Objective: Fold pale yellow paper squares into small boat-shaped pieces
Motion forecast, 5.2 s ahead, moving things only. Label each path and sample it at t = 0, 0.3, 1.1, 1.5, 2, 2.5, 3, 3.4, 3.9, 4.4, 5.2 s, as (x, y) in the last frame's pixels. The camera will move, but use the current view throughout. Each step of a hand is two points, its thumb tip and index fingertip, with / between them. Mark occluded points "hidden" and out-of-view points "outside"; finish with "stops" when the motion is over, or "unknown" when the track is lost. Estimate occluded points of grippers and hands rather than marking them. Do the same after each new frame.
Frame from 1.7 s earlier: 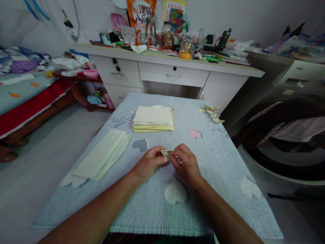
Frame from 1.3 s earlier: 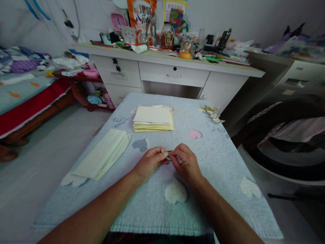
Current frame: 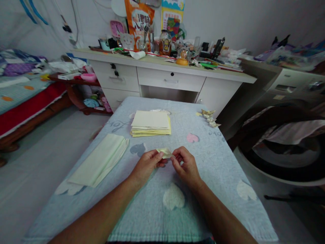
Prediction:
folded pale yellow paper boat: (165, 153) (166, 154) (203, 137) (216, 130) stops
left hand: (165, 153)/(168, 154) (167, 157)/(170, 154) (169, 162)/(169, 155) (169, 163)/(169, 157) (168, 162)/(169, 157) (168, 162)/(169, 158) (156, 150)/(156, 148) stops
right hand: (174, 159)/(173, 158) (174, 155)/(176, 155) (210, 138)/(211, 138) (220, 126)/(221, 127) unknown

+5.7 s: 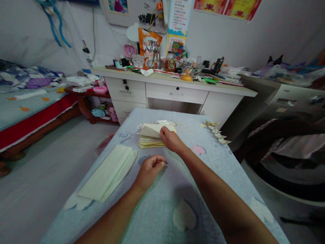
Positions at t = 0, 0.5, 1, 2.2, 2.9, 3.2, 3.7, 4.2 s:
pale yellow paper square: (157, 130) (175, 148) (175, 171) (179, 174) (178, 175) stops
left hand: (164, 163)/(166, 162) (161, 158)/(160, 149) (165, 166)/(161, 154) (170, 191)/(177, 184) (169, 177)/(169, 158) (169, 177)/(173, 172) (168, 177)/(171, 171) (168, 177)/(171, 170)
right hand: (161, 135)/(160, 136) (187, 144)/(186, 145) (192, 170)/(185, 159) (190, 193)/(182, 179) (189, 178)/(195, 158) (190, 178)/(193, 163) (190, 179)/(188, 170) (190, 179)/(188, 170)

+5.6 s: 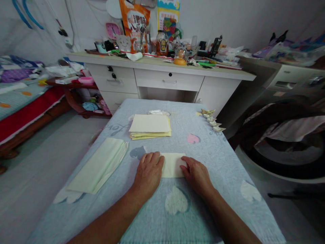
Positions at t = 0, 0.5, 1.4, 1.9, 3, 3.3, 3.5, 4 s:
pale yellow paper square: (171, 165) (172, 165) (172, 164) (170, 164) (170, 164) (169, 165) (171, 168) (174, 155)
left hand: (160, 165)/(164, 161) (165, 170)/(173, 165) (169, 173)/(174, 163) (163, 175)/(171, 161) (153, 170)/(162, 155) (160, 166)/(162, 153) (160, 166)/(162, 152) (164, 157)/(158, 143)
right hand: (183, 166)/(181, 159) (185, 166)/(181, 159) (175, 170)/(175, 165) (167, 172)/(175, 163) (183, 170)/(180, 151) (173, 163)/(173, 149) (175, 163)/(175, 156) (182, 150)/(186, 152)

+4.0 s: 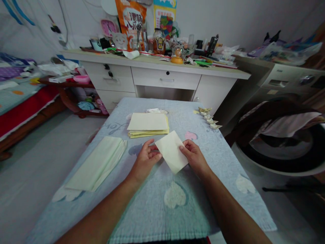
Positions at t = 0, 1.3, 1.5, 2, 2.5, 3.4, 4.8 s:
pale yellow paper square: (172, 152) (167, 155) stops
left hand: (162, 153)/(156, 141) (155, 158)/(157, 144) (152, 164)/(160, 157) (158, 164)/(161, 165) (160, 162)/(161, 164) (161, 170)/(163, 167) (161, 166)/(168, 156)
right hand: (180, 146)/(184, 149) (171, 174)/(168, 173) (173, 173)/(169, 173) (171, 173)/(170, 173) (172, 168)/(173, 171) (180, 175)/(174, 171) (173, 160)/(177, 162)

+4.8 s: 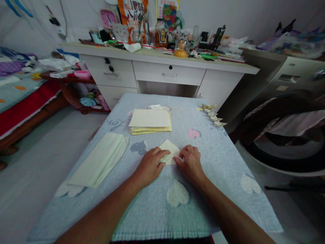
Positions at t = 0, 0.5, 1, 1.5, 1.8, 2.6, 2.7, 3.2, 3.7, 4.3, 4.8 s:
pale yellow paper square: (169, 152) (169, 152) (169, 151) (170, 151) (172, 152) (172, 152) (171, 152) (170, 144) (171, 159) (170, 165) (167, 166)
left hand: (163, 163)/(171, 154) (163, 164)/(173, 157) (166, 162)/(173, 159) (166, 163)/(174, 158) (165, 163)/(174, 158) (164, 161)/(170, 147) (165, 161)/(166, 141) (166, 153)/(147, 132) (163, 150)/(155, 134) (164, 155)/(165, 142) (164, 156)/(166, 157)
right hand: (176, 158)/(179, 159) (175, 157)/(180, 159) (175, 157)/(180, 158) (171, 159)/(180, 147) (178, 160)/(187, 141) (178, 159)/(182, 153) (180, 157)/(183, 153) (180, 152)/(184, 152) (184, 155)/(178, 150) (179, 157)/(179, 154) (178, 160)/(174, 159)

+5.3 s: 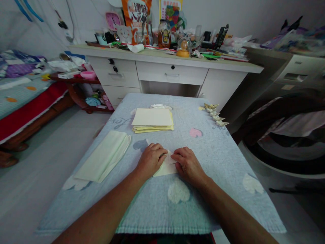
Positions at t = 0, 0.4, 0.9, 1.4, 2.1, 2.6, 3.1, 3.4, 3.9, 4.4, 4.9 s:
pale yellow paper square: (167, 165) (167, 164) (167, 164) (166, 166) (167, 165) (167, 166) (169, 165) (170, 165) (172, 165) (170, 165) (175, 164)
left hand: (166, 155)/(169, 154) (165, 156)/(169, 152) (165, 156)/(170, 151) (164, 156)/(170, 152) (165, 156)/(171, 148) (165, 156)/(171, 151) (165, 157)/(171, 153) (166, 158)/(170, 153) (165, 158)/(170, 154) (167, 161)/(172, 160) (169, 164)/(172, 163)
right hand: (178, 163)/(170, 159) (177, 162)/(168, 160) (176, 164)/(168, 160) (178, 167)/(170, 162) (179, 169)/(168, 161) (180, 169)/(169, 162) (182, 170)/(171, 162) (189, 173)/(181, 171) unknown

